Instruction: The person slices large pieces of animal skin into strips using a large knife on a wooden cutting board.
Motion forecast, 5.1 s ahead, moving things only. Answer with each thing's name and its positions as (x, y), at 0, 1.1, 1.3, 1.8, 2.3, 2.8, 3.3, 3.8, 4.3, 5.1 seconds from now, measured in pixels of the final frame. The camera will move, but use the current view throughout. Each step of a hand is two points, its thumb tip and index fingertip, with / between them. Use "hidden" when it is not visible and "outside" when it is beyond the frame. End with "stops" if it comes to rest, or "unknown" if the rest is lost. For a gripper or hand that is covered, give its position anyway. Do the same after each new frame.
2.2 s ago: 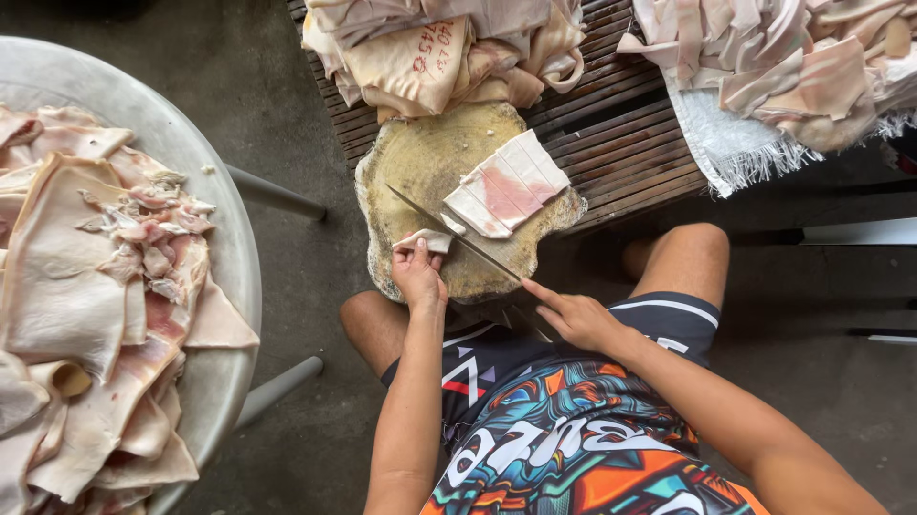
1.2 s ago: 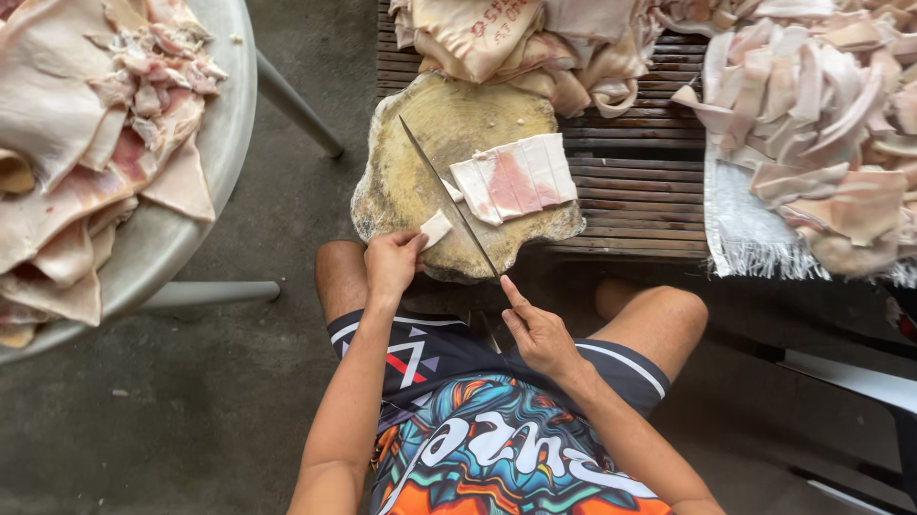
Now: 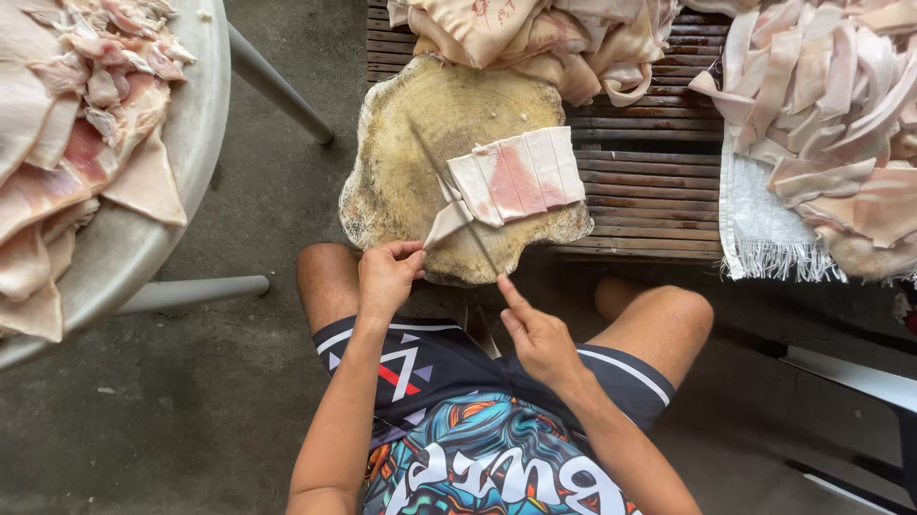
large knife: (466, 215) (441, 191) (439, 196) (427, 201) (442, 176) (425, 234) (499, 203) (529, 191) (523, 192) (754, 161)
short white skin strip: (446, 223) (430, 229) (431, 230) (432, 228) (425, 212) (431, 214) (423, 216) hidden hidden hidden
left hand: (423, 246)/(423, 237) (421, 238)/(415, 234) (419, 241)/(415, 234) (428, 244)/(417, 238) (424, 239)/(419, 239) (417, 230)/(409, 233) (408, 213)/(406, 192) (474, 235)/(431, 174) (454, 202)/(455, 190) (685, 146)/(701, 131)
right hand: (504, 310)/(503, 270) (511, 333)/(507, 290) (505, 327)/(502, 289) (487, 315)/(481, 280) (519, 350)/(531, 315) (494, 314)/(474, 286) (528, 298)/(532, 257) (543, 294)/(555, 253) (540, 304)/(550, 262) (687, 282)/(736, 252)

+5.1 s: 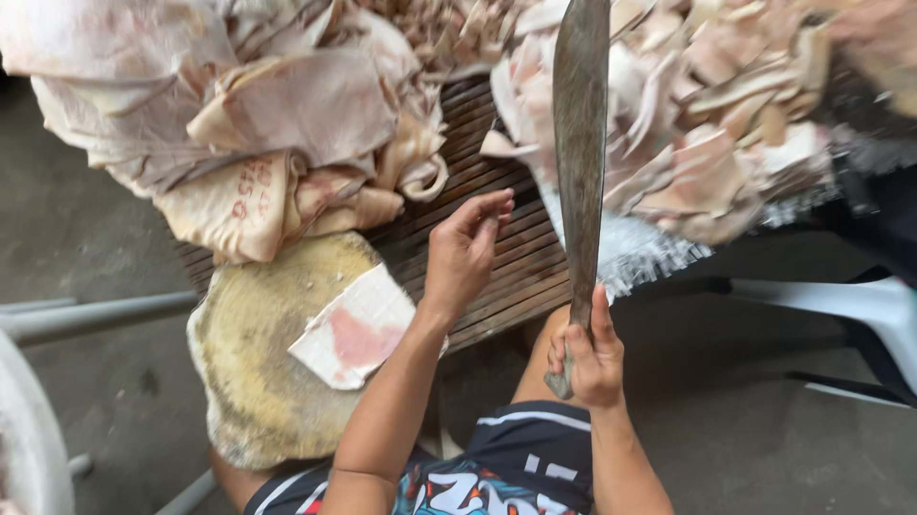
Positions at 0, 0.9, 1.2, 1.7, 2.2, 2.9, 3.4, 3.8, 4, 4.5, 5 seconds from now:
large knife: (580, 193) (453, 288) (448, 321) (432, 335) (422, 325) (682, 145) (503, 153) (616, 136) (635, 141) (515, 132) (563, 140)
bunch of sliced pink-white skin strips: (358, 329) (387, 358) (396, 358) (380, 357) (340, 356) hidden hidden hidden hidden hidden hidden
curled narrow skin strip: (426, 179) (426, 179) (426, 179) (426, 179) (426, 179) (426, 179) (441, 139) hidden hidden hidden hidden
pale folded skin strip: hidden hidden hidden hidden hidden hidden hidden hidden hidden (405, 147) (456, 73)
left hand: (499, 221)/(508, 198) (396, 405)/(400, 315) (379, 396)/(396, 315) (375, 356)/(363, 343) (344, 336)/(323, 312) (505, 152)/(481, 126) (439, 143)/(444, 147) unknown
right hand: (571, 343)/(600, 299) (490, 389)/(494, 340) (480, 395)/(479, 346) (471, 415)/(469, 358) (461, 415)/(458, 355) (620, 244)/(675, 203) (502, 226)/(523, 175) (564, 225)/(615, 183) (582, 225)/(635, 188) (506, 232)/(533, 178) (531, 231)/(575, 182)

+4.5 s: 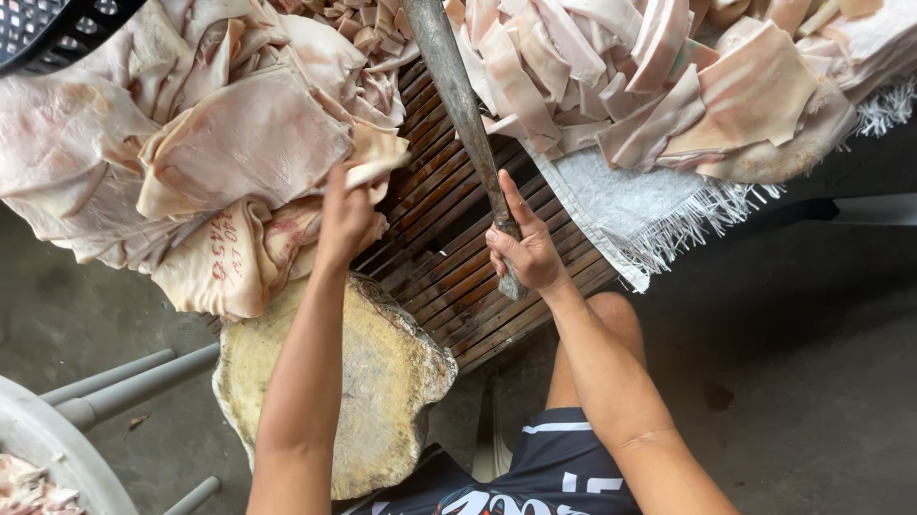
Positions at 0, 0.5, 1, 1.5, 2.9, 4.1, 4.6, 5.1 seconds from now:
large knife: (470, 129) (524, 123) (574, 120) (462, 134) (425, 277) (450, 333) (435, 330) (426, 331)
pale folded skin strip: (375, 166) (381, 90) hidden hidden hidden hidden hidden hidden
long ragged skin piece: hidden hidden (320, 228) (308, 212) (360, 344) (317, 398) (354, 356) (356, 372)
left hand: (356, 181)/(360, 169) (358, 54)/(374, 41) (386, 150)/(356, 123) (308, 212)/(298, 199) (313, 408)/(292, 401) (253, 467)/(212, 384) (327, 394)/(304, 364) (349, 449)/(347, 428)
right hand: (489, 238)/(504, 173) (514, 231)/(549, 167) (540, 220)/(589, 159) (484, 239)/(498, 175) (487, 367)/(480, 299) (508, 421)/(498, 354) (491, 408)/(480, 345) (486, 407)/(473, 346)

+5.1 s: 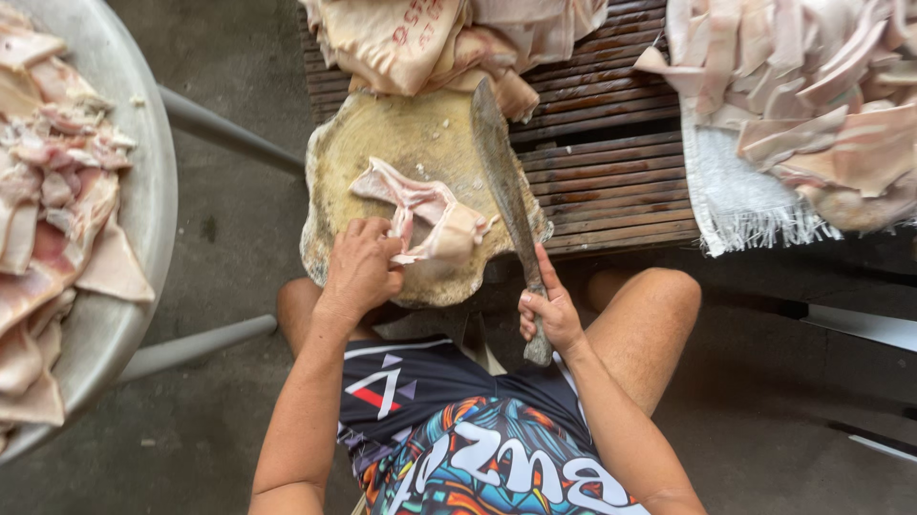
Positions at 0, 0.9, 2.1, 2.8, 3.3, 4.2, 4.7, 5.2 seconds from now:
large knife: (513, 212) (467, 229) (484, 216) (421, 185) (465, 233) (405, 200) (484, 202) (475, 211)
long ragged skin piece: (427, 215) (433, 208) (430, 198) (433, 195) (424, 200) (427, 190) (453, 169) (447, 176)
left hand: (395, 265)/(402, 248) (422, 226)/(400, 198) (409, 187)/(413, 193) (398, 192)/(405, 198) (372, 200)/(381, 206) (370, 207)/(374, 215) (383, 198)/(371, 161) (408, 244)/(404, 249)
right hand: (525, 301)/(539, 249) (505, 332)/(507, 280) (566, 305)/(550, 257) (501, 253)/(483, 218) (551, 299)/(530, 263) (479, 262)/(459, 228) (535, 276)/(528, 241) (525, 286)/(519, 248)

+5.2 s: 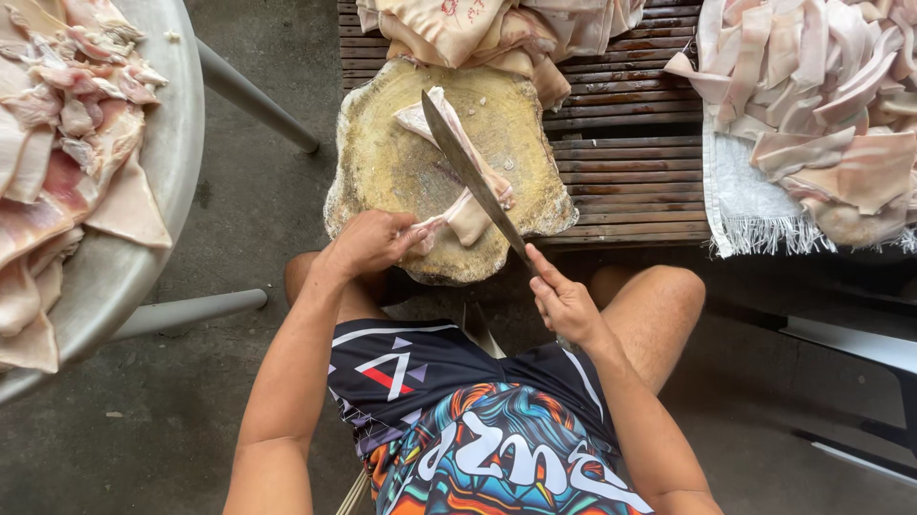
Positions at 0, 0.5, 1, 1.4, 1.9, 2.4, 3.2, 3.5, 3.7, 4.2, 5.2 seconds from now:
large knife: (489, 203) (504, 177) (506, 191) (457, 228) (450, 215) (496, 203) (492, 205) (486, 196) (493, 194) (498, 196) (545, 183)
long ragged skin piece: (466, 164) (470, 156) (470, 155) (462, 145) (459, 148) (459, 148) (459, 148) (459, 148) (459, 148) (459, 148) (478, 135)
pink meaty trimming: hidden hidden hidden hidden (424, 282) (422, 215) (408, 208) (406, 212) (417, 217) (154, 107) (84, 92)
left hand: (419, 231)/(413, 235) (414, 217)/(410, 212) (437, 279)/(436, 260) (423, 247)/(415, 254) (426, 262)/(430, 280) (389, 203)/(375, 186) (353, 184)/(403, 180) (393, 202)/(398, 188) (408, 221)/(417, 195) (134, 133)/(84, 70) (470, 123)/(462, 135)
right hand: (534, 283)/(529, 244) (544, 271)/(545, 232) (547, 281)/(546, 240) (506, 326)/(502, 286) (490, 306)/(489, 265) (527, 278)/(526, 240) (522, 275)/(518, 238) (525, 269)/(521, 233) (541, 266)/(528, 230) (525, 283)/(529, 234) (547, 262)/(559, 220)

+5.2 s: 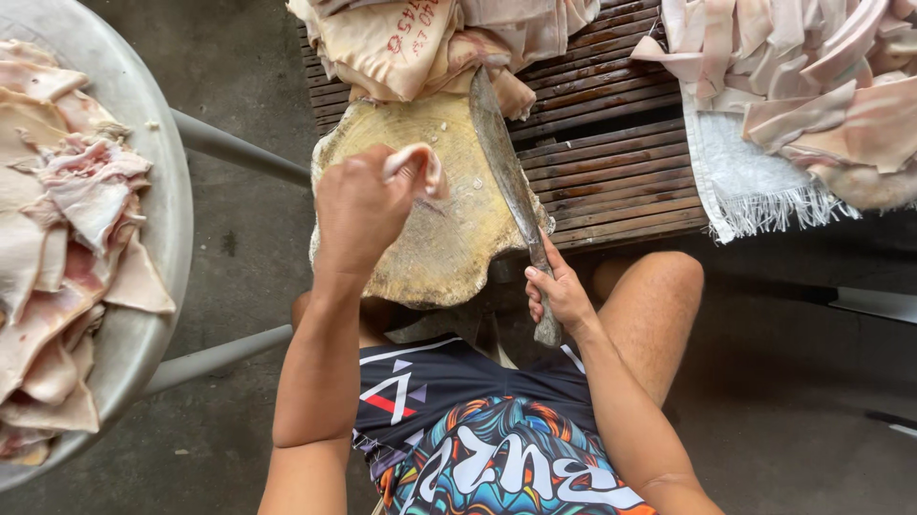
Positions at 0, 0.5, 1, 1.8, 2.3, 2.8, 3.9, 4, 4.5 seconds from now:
large knife: (513, 193) (505, 201) (501, 199) (503, 201) (421, 222) (420, 228) (385, 243) (388, 255) (496, 200)
long ragged skin piece: (418, 169) (392, 244) (409, 212) (426, 235) (407, 220) (412, 243) (420, 230) (438, 229) (438, 229)
left hand: (406, 160)/(404, 171) (366, 264)/(368, 247) (391, 256)/(414, 163) (389, 223)/(389, 213) (365, 212)/(363, 195) (389, 279)/(387, 267) (392, 298)/(400, 286) (377, 299)/(389, 282) (397, 224)/(381, 197)
right hand: (527, 271)/(536, 226) (522, 273)/(530, 230) (522, 271)/(528, 230) (518, 276)/(528, 233) (472, 307)/(464, 271) (474, 317)/(466, 279) (446, 326)/(430, 291) (448, 324)/(432, 289) (518, 295)/(525, 252)

